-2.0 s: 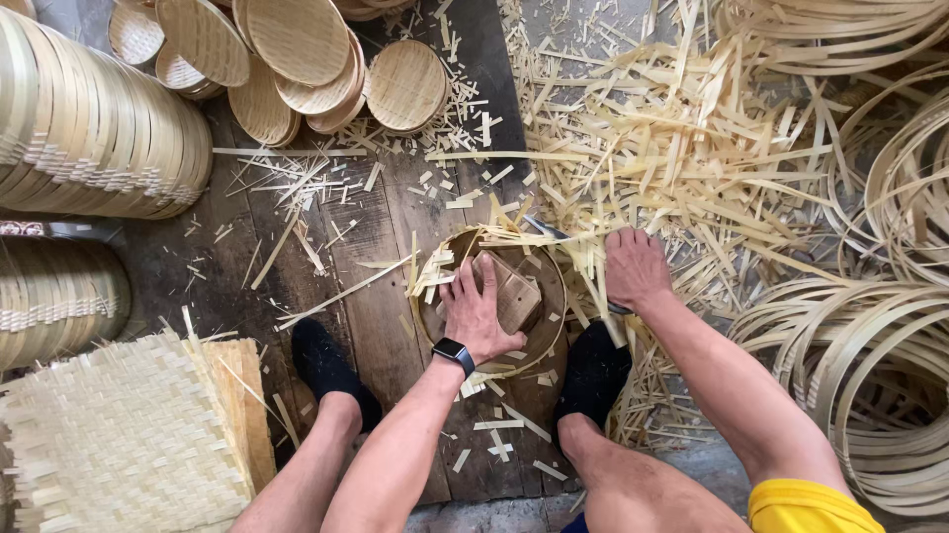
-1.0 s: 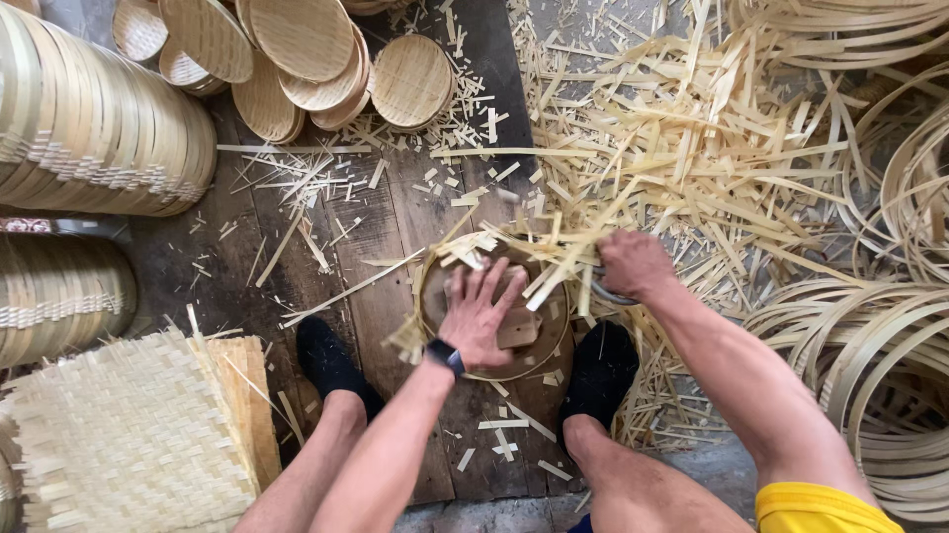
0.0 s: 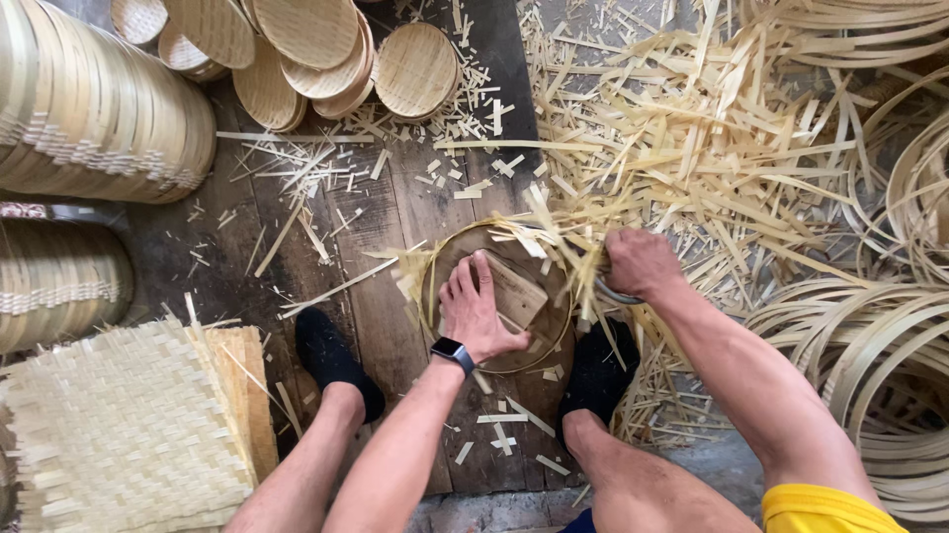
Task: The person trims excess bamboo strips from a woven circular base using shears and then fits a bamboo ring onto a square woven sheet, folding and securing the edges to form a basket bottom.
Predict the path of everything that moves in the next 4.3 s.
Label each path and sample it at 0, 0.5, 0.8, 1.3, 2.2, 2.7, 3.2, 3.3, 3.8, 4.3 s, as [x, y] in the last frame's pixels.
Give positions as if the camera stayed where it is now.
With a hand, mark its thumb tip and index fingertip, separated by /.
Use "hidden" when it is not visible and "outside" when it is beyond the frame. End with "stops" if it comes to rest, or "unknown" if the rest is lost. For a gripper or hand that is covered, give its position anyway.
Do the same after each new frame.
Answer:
large metal shears: [603, 272] [618, 273] [587, 246] [605, 276] [600, 266] [598, 265] [627, 240] [670, 229] [703, 223] [703, 223]
left hand: [525, 337]/[474, 249] [497, 358]/[500, 254] [506, 353]/[494, 250] [530, 330]/[485, 252] [536, 331]/[491, 250] [529, 351]/[511, 259] [525, 346]/[513, 264] [510, 290]/[487, 237] [527, 237]/[515, 233] [482, 224]/[476, 218]
right hand: [607, 255]/[622, 250] [624, 250]/[635, 256] [624, 252]/[639, 246] [620, 258]/[622, 256] [607, 244]/[612, 245] [618, 254]/[622, 257] [628, 233]/[629, 231] [668, 220]/[676, 227] [572, 282]/[573, 279] [601, 280]/[596, 274]

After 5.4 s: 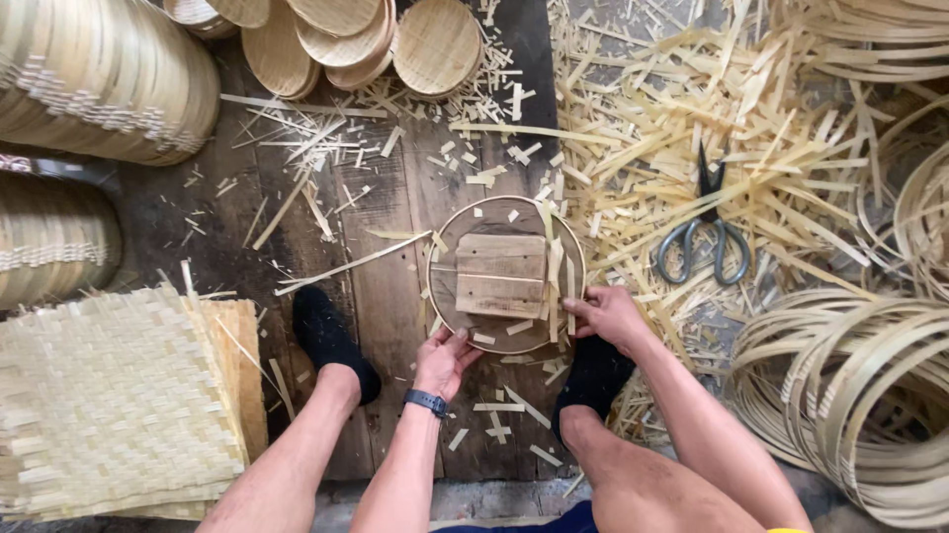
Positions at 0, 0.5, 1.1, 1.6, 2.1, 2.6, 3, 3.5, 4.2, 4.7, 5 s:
round wooden mold with block handle: [503, 275] [501, 270] [524, 248] [526, 237] [552, 260] [534, 250] [566, 256] [574, 251] [510, 295] [504, 244] [502, 240]
round woven bamboo tray: [506, 275] [504, 268] [496, 229] [504, 215] [494, 235] [406, 243] [479, 255] [487, 255] [473, 200] outside outside
left hand: [462, 332]/[464, 323] [482, 332]/[484, 330] [473, 308]/[455, 255] [462, 237]/[462, 209] [437, 240]/[441, 218] [289, 217]/[318, 236] [379, 209]/[407, 213] [405, 228]/[398, 212] [431, 288]/[443, 267] outside outside
right hand: [567, 301]/[575, 311] [568, 294]/[570, 308] [499, 311]/[586, 195] [499, 288]/[581, 200] [552, 314]/[605, 212] [574, 262]/[547, 259] [576, 292]/[574, 278] [567, 317]/[565, 307] [563, 308]/[563, 300] [577, 304]/[577, 289] [575, 300]/[571, 279]

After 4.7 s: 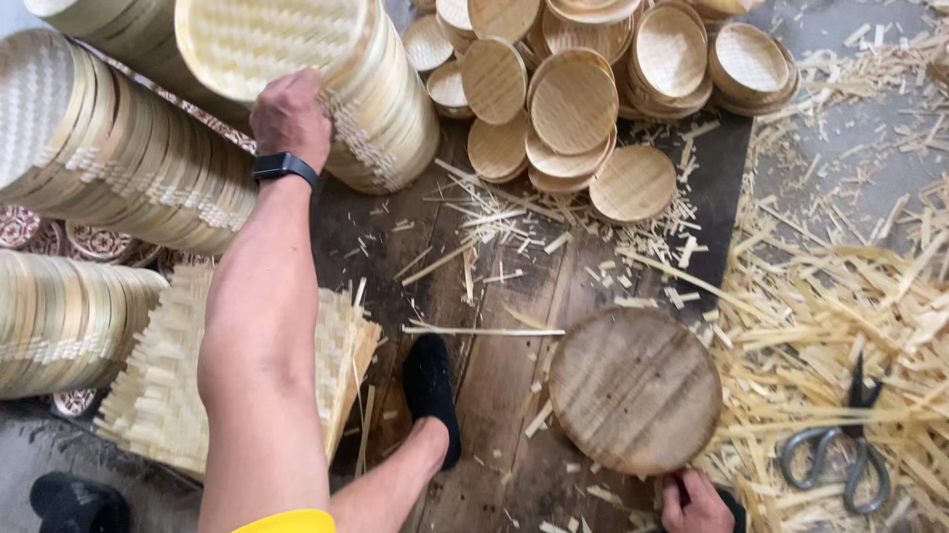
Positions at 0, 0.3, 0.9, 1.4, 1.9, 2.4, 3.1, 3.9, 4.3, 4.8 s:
round wooden mold with block handle: [635, 389] [632, 383] [635, 384] [612, 368] [612, 368] [612, 368] hidden hidden hidden hidden
round woven bamboo tray: [271, 30] [277, 37] [278, 30] [297, 80] stops
square woven bamboo sheet: [193, 370] [193, 370] [193, 370] [236, 371] [216, 358] [212, 367] [555, 316] [615, 366] [622, 365] [651, 395]
left hand: [304, 89]/[318, 73] [298, 100]/[308, 93] [311, 103]/[292, 71] [348, 385]/[303, 335] [308, 348]/[293, 345] [295, 323]/[292, 323] [556, 449]/[561, 439] [535, 362]/[526, 350] [542, 356]/[515, 332] [564, 321]/[523, 290]
right hand: [669, 476]/[675, 460] [667, 469]/[671, 446] [671, 471]/[677, 446] [645, 455]/[631, 459] [646, 468]/[632, 464] [649, 479]/[635, 472] [699, 444]/[664, 437] [693, 407]/[699, 395] outside outside

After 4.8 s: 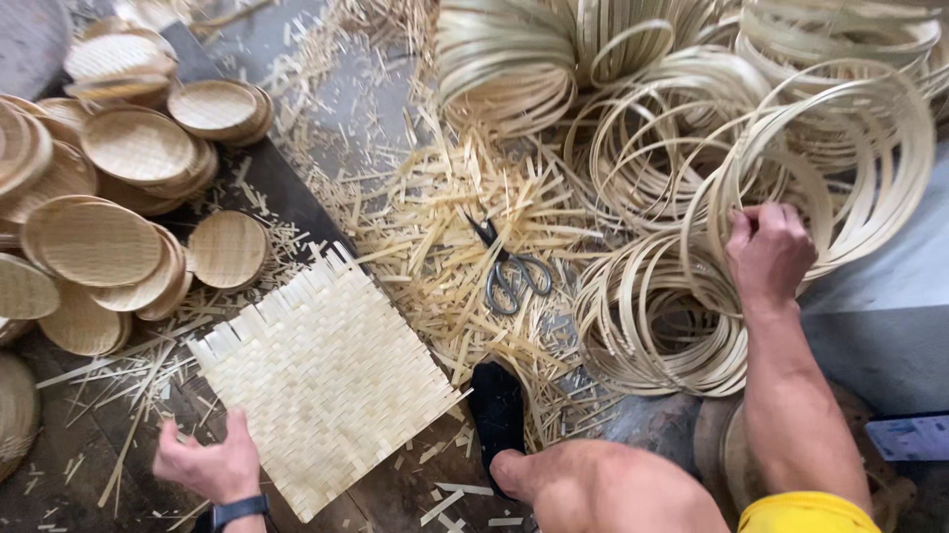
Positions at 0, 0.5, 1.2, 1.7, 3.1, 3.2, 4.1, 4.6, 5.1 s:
square woven bamboo sheet: [326, 382] [326, 382] [326, 382] [326, 382] [326, 382] [326, 382] [326, 382] [326, 382] [296, 395]
thin bamboo ring: [827, 175] [463, 361] outside [339, 467] [302, 415] [299, 401] [329, 391] [331, 391] [324, 397]
left hand: [234, 410]/[169, 427] [380, 370]/[361, 325] [169, 428]/[243, 490] [154, 447]/[245, 435] [166, 451]/[197, 455] [186, 446]/[205, 441] [264, 439]/[250, 437] stops
right hand: [735, 218]/[743, 223] [545, 313]/[538, 300] [254, 485]/[238, 481] [252, 400]/[247, 374] [358, 328]/[364, 343] [371, 348]/[374, 337] [386, 349]/[387, 341] [386, 349]/[389, 340] [377, 348]/[379, 338]

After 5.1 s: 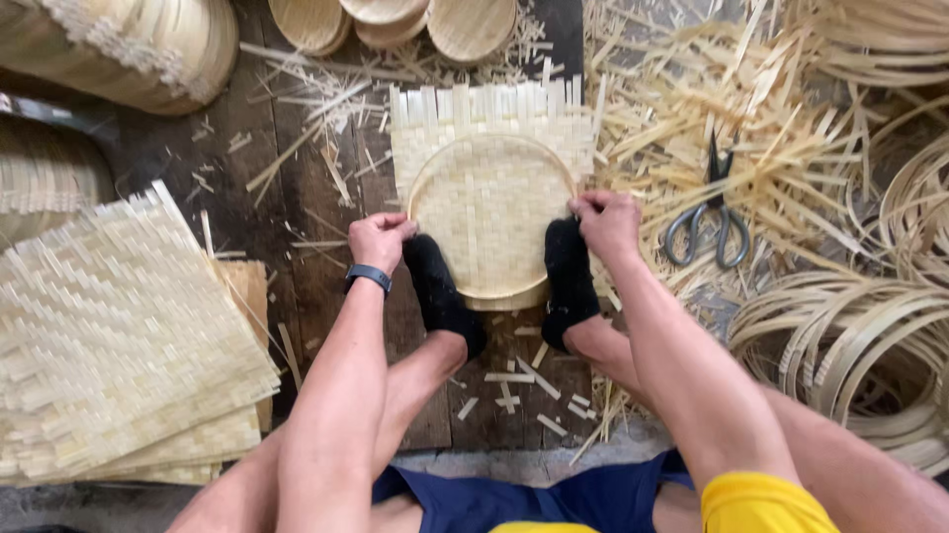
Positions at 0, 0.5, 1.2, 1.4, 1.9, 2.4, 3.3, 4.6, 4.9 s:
large metal shears: [713, 206] [713, 206] [713, 206] [713, 206] [713, 206] [713, 206] [713, 206] [679, 308] [666, 296]
square woven bamboo sheet: [492, 200] [510, 154] [507, 143] [508, 159] [504, 175] [502, 168] [481, 173] [528, 183] [549, 163]
thin bamboo ring: [492, 216] [511, 202] [504, 200] [500, 203] [496, 212] [493, 206] [471, 189] [511, 218] [523, 206]
left hand: [415, 219]/[408, 212] [501, 125]/[497, 115] [494, 118]/[503, 112] [499, 119]/[488, 135] [495, 121]/[484, 139] [465, 105]/[459, 90] [444, 140]/[403, 161] [546, 272]/[539, 174] [546, 269]/[555, 168]
right hand: [573, 200]/[578, 192] [460, 283]/[458, 236] [506, 191]/[499, 172] [521, 130]/[518, 122] [542, 124]/[539, 154] [487, 119]/[472, 123] [690, 133]/[708, 114] [663, 302]/[668, 318] [647, 299]/[647, 309]

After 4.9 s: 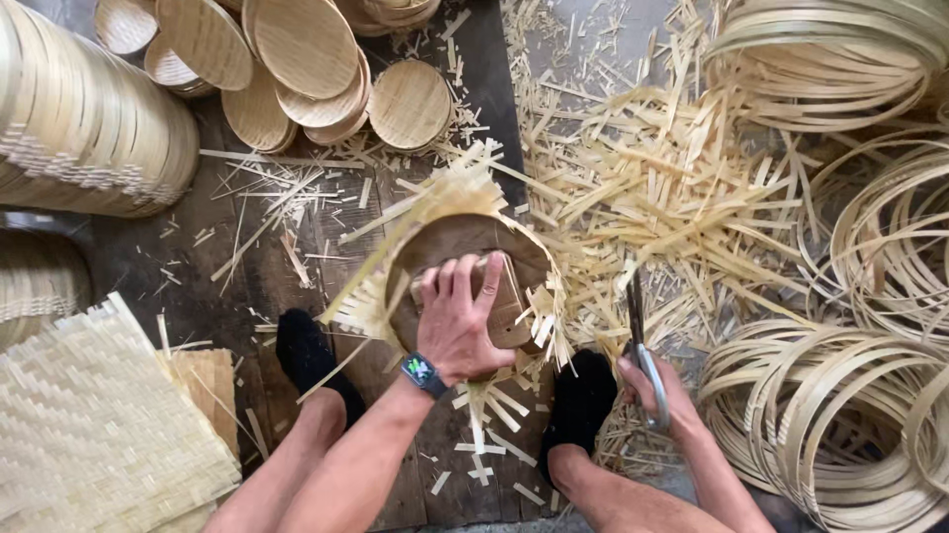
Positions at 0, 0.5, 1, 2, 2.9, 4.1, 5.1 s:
large metal shears: [642, 358] [582, 296] [583, 286] [580, 278] [581, 272] [587, 283] [586, 294]
round wooden mold with block handle: [472, 289] [480, 283] [491, 287] [502, 302] [502, 308] [493, 305] [481, 303]
square woven bamboo sheet: [457, 278] [472, 275] [483, 281] [492, 301] [494, 307] [485, 307] [478, 306]
thin bamboo ring: [470, 292] [480, 288] [489, 292] [497, 304] [499, 309] [490, 309] [481, 309]
left hand: [504, 349]/[492, 256] [536, 294]/[451, 261] [532, 307]/[474, 252] [513, 353]/[521, 269] [530, 345]/[511, 261] [520, 333]/[486, 261] [522, 306]/[436, 273]
right hand: [621, 364]/[625, 372] [576, 317]/[611, 294] [588, 285]/[612, 279] [587, 274]/[606, 260] [599, 278]/[609, 253] [610, 269]/[607, 263] [597, 283]/[601, 257]

